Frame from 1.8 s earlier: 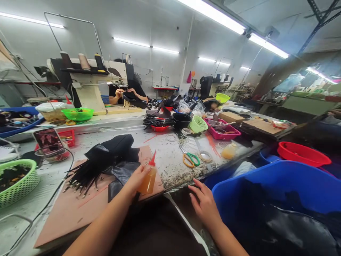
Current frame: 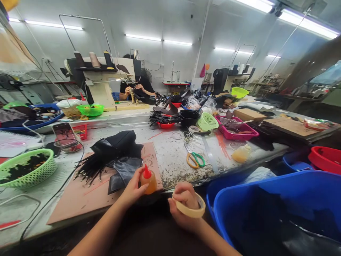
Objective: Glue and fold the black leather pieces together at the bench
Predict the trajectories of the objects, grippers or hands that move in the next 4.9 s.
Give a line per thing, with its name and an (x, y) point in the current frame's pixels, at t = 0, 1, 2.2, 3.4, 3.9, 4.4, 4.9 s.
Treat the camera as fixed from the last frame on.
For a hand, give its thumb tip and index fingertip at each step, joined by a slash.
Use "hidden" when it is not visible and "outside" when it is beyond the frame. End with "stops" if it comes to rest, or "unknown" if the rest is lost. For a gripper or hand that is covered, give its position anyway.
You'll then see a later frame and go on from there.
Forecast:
roll of masking tape: (190, 205) (167, 231) (175, 195) (171, 176) (180, 185) (164, 158) (180, 187)
left hand: (149, 183)/(146, 167) (156, 218)/(156, 216) (148, 180)/(150, 174) (148, 178)/(151, 172) (146, 177)/(149, 171) (148, 180)/(150, 172) (146, 175)/(148, 171)
right hand: (174, 198)/(176, 200) (155, 234)/(148, 221) (161, 184)/(159, 187) (156, 172)/(156, 176) (159, 186)/(162, 185) (153, 178)/(156, 172) (158, 189)/(161, 189)

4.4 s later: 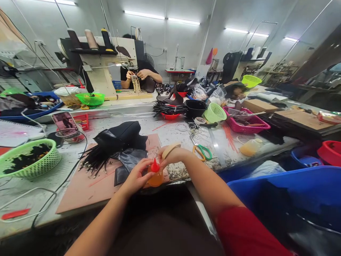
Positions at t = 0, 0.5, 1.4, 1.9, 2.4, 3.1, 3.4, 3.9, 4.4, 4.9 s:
glue squeeze bottle with red nozzle: (155, 176) (155, 174) (155, 173) (154, 172) (152, 170) (155, 171) (153, 174) (156, 186) (159, 185) (149, 176)
roll of masking tape: (170, 150) (190, 182) (189, 192) (177, 161) (183, 190) (185, 177) (192, 183) (194, 206) (193, 190) (194, 212)
left hand: (154, 173)/(156, 165) (152, 168)/(154, 163) (154, 167)/(155, 160) (152, 164)/(155, 159) (149, 159)/(150, 156) (153, 156)/(153, 153) (151, 155)/(151, 153) (157, 163)/(157, 162) (159, 162)/(161, 161) (147, 154)/(147, 155)
right hand: (160, 171)/(162, 165) (165, 181)/(169, 182) (165, 190)/(166, 188) (156, 161)/(160, 163) (163, 186)/(162, 187) (165, 167)/(166, 174) (160, 188)/(169, 188) (164, 199)/(164, 200) (166, 186)/(168, 191) (163, 200)/(164, 207)

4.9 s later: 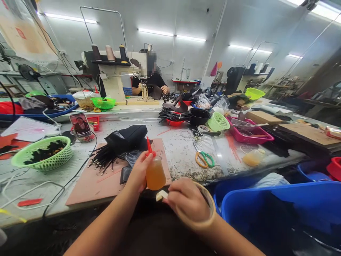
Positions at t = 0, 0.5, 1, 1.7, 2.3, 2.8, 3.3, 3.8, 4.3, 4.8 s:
glue squeeze bottle with red nozzle: (155, 172) (157, 181) (151, 173) (152, 177) (152, 179) (155, 183) (152, 180) (153, 184) (152, 183) (146, 181)
roll of masking tape: (196, 206) (185, 169) (195, 211) (187, 202) (185, 187) (184, 173) (186, 181) (191, 213) (185, 181) (182, 183)
left hand: (154, 153)/(154, 154) (161, 165)/(162, 160) (151, 154)/(151, 155) (151, 157)/(153, 157) (153, 163)/(157, 160) (154, 163)/(155, 159) (147, 159)/(153, 160) (148, 161)/(156, 162) (146, 158)/(156, 161) (138, 154)/(149, 159)
right hand: (167, 194)/(168, 200) (161, 174)/(167, 164) (162, 209)/(168, 212) (164, 186)/(161, 194) (162, 172)/(161, 175) (160, 170)/(163, 169) (159, 178)/(164, 181) (162, 205)/(158, 211) (161, 175)/(162, 180) (151, 181)/(160, 182)

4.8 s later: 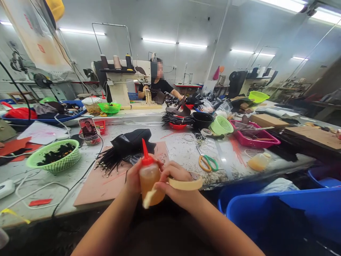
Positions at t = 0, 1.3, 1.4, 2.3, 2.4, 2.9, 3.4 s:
glue squeeze bottle with red nozzle: (151, 182) (166, 178) (165, 166) (168, 161) stops
roll of masking tape: (185, 183) (202, 177) (208, 180) (225, 200) (230, 205) (245, 167) (234, 165)
left hand: (143, 156)/(154, 161) (164, 155)/(172, 162) (164, 152)/(168, 153) (196, 195)/(193, 198) (196, 199)/(192, 202) (189, 201)/(190, 194) (185, 199)/(176, 192)
right hand: (156, 182)/(164, 183) (187, 170)/(186, 172) (193, 174)/(193, 176) (198, 190)/(200, 193) (209, 189)/(213, 195) (232, 159)/(233, 159) (180, 202)/(175, 199)

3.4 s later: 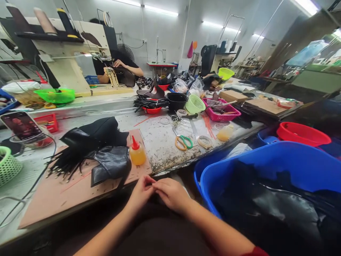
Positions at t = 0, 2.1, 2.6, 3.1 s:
right hand: (155, 191)/(150, 190) (145, 152)/(145, 149) (148, 154)/(148, 152) (146, 151)/(147, 148)

